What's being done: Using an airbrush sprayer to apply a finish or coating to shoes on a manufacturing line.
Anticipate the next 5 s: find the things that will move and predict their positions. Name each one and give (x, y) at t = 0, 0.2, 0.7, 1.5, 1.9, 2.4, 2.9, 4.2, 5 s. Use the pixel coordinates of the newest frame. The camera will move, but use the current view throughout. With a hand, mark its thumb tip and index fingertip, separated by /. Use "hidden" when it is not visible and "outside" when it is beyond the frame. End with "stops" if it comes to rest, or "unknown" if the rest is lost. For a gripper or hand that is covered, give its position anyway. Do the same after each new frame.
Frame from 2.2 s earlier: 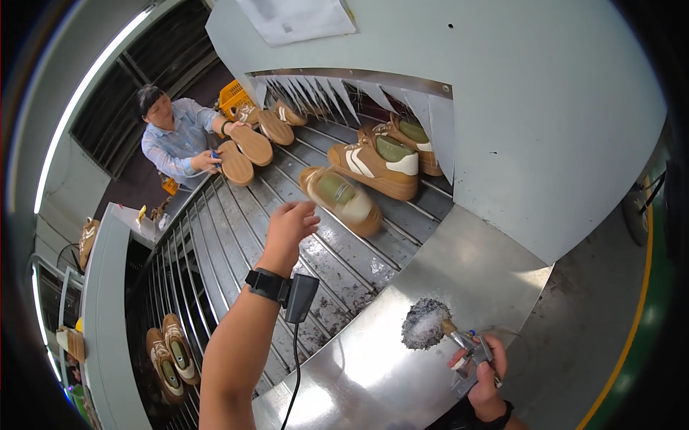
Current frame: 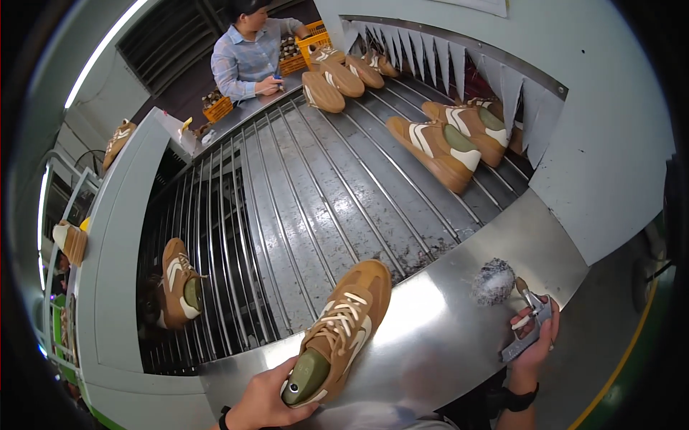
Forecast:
metal airbrush sprayer: (531, 317) (535, 318) (459, 344) (440, 361) (449, 392) (518, 334) (482, 332) (344, 327) (388, 334)
brown sneaker with white stripes: (342, 331) (349, 331) (375, 327) (374, 319) (377, 320) (387, 320) (341, 340) (288, 320) (307, 315)
left hand: (321, 406)/(302, 356) (340, 373)/(319, 322) (359, 402)/(360, 367) (356, 412)/(359, 370) (356, 407)/(358, 372) (346, 389)/(333, 358) (336, 394)/(341, 386) (333, 395)/(346, 371) (344, 394)/(353, 373)
right hand: (549, 319)/(544, 296) (551, 317)/(547, 298) (470, 350)/(457, 333) (439, 375)/(438, 346) (445, 405)/(440, 381) (527, 335)/(520, 317) (503, 323)/(487, 312) (327, 327)/(352, 327) (374, 345)/(382, 335)

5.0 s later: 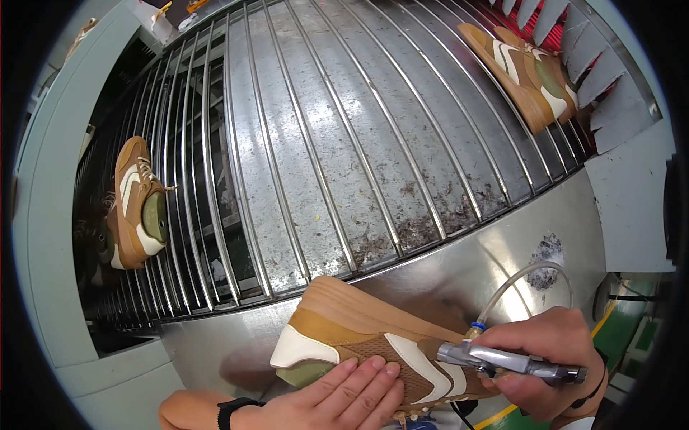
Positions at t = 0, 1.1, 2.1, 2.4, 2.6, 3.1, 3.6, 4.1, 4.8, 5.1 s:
metal airbrush sprayer: (504, 361) (588, 306) (506, 321) (506, 335) (515, 317) (516, 324) (531, 309) (512, 310) (577, 330) (557, 383)
brown sneaker with white stripes: (382, 349) (424, 357) (408, 383) (406, 383) (412, 379) stops
left hand: (377, 402)/(395, 378) (376, 403)/(395, 376) (379, 427)/(381, 406) outside/(384, 408) (382, 428)/(386, 405) outside/(388, 407) (384, 427)/(387, 407) (383, 429)/(385, 408) outside/(379, 411) outside/(377, 411)
right hand: (495, 388)/(478, 351) (595, 310)/(580, 289) (493, 348)/(492, 299) (488, 355)/(489, 311) (499, 343)/(499, 300) (504, 352)/(496, 305) (512, 342)/(517, 287) (501, 345)/(493, 299) (569, 342)/(575, 314) (564, 398)/(549, 365)

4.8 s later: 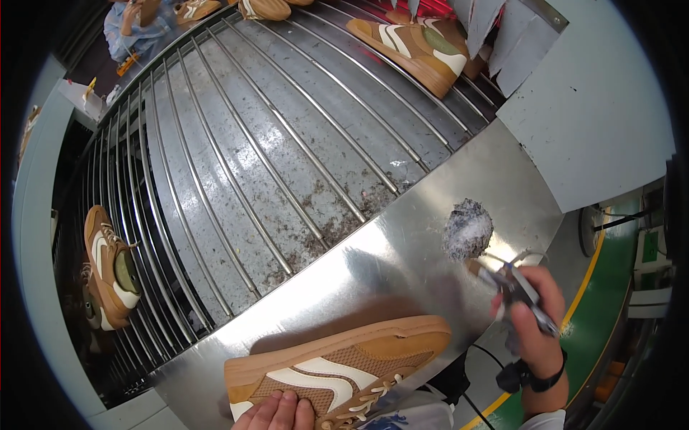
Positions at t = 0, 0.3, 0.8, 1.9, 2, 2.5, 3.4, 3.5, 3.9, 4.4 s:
metal airbrush sprayer: (517, 292) (489, 361) (478, 359) (402, 318) (402, 318) (398, 327) (468, 354) (471, 381) (464, 384) (463, 390)
brown sneaker with white stripes: (332, 371) (331, 371) (327, 372) (319, 388) (318, 387) (311, 388) (309, 388) (309, 386) (309, 384) (315, 371)
left hand: (311, 422)/(302, 402) (307, 426)/(301, 401) (305, 427)/(296, 401) outside/(292, 413) outside/(292, 413) outside/(285, 414) outside/(279, 415) outside/(278, 415) outside/(276, 414) outside/(262, 395)
right hand: (507, 309)/(510, 275) (498, 380)/(478, 341) (479, 376)/(469, 340) (390, 354)/(375, 307) (390, 354)/(375, 307) (378, 361)/(368, 306) (449, 384)/(451, 330) (457, 409)/(455, 364) (450, 408)/(439, 366) (454, 403)/(458, 381)

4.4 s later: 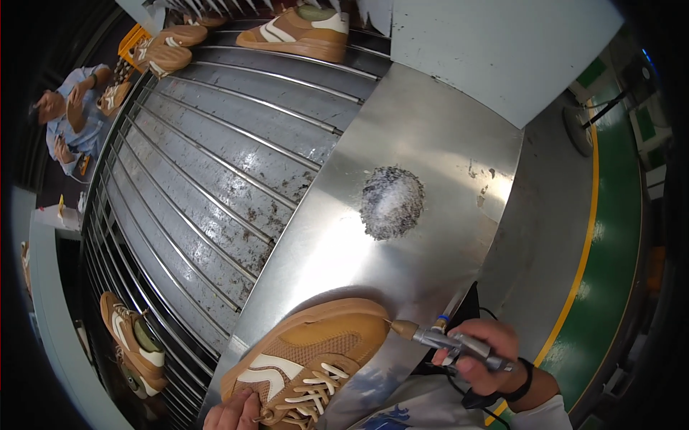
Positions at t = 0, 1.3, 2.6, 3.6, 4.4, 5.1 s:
metal airbrush sprayer: (458, 345) (392, 275) (458, 259) (246, 279) (378, 334) (306, 373)
brown sneaker with white stripes: (304, 363) (311, 359) (295, 364) (307, 349) (316, 348) (316, 348)
left hand: (294, 428)/(256, 395) outside/(278, 413) outside/(288, 394) outside/(295, 386) outside/(298, 384) outside/(302, 392)
right hand: (452, 362)/(448, 336) (389, 283)/(365, 268) (459, 256)/(452, 225) (249, 314)/(225, 260) (362, 358)/(378, 297) (306, 397)/(301, 350)

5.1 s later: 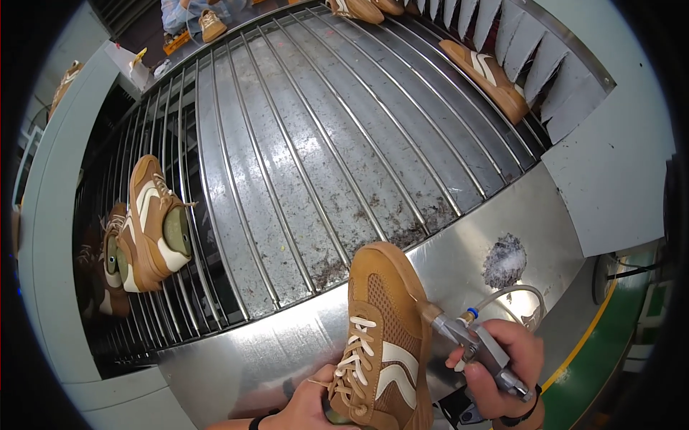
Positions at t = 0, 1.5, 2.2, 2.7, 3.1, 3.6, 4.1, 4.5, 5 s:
metal airbrush sprayer: (477, 347) hidden (530, 254) (528, 259) (527, 262) (526, 266) (525, 275) (535, 281) (543, 289)
brown sneaker with white stripes: (157, 221) (157, 221) (157, 221) (157, 221) (157, 221) (157, 221) (190, 181) (388, 292) (403, 293)

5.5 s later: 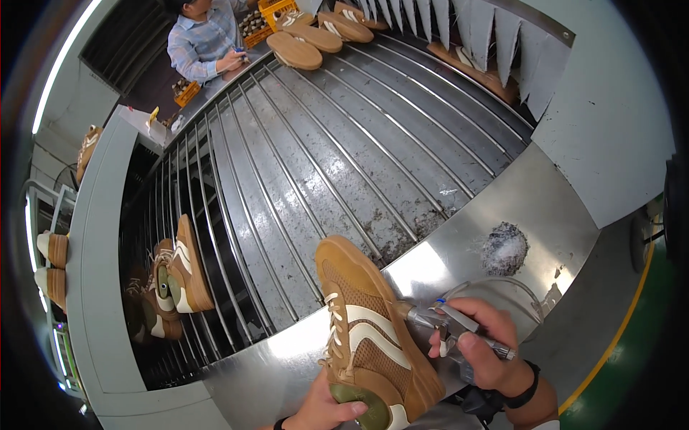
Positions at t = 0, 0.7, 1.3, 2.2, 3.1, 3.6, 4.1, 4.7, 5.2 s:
metal airbrush sprayer: (458, 328) (445, 345) (465, 388) (529, 313) (324, 307) (310, 308) (370, 330) (416, 355) (481, 381)
brown sneaker with white stripes: (368, 333) (369, 332) (366, 333) (358, 349) (329, 332) (327, 331) (339, 335) (335, 333) (342, 338)
left hand: (366, 406)/(362, 356) (369, 415)/(362, 354) (367, 412)/(360, 357) (323, 379)/(330, 366) (339, 379)/(339, 355) (339, 379)/(340, 356) (342, 384)/(346, 361) (347, 375)/(343, 353) (333, 381)/(343, 357)
right hand: (456, 340)/(441, 307) (439, 362)/(435, 329) (466, 405)/(457, 371) (549, 304)/(529, 291) (310, 313)/(326, 294) (288, 317)/(316, 299) (347, 335)/(390, 319) (403, 384)/(417, 343) (480, 404)/(478, 368)

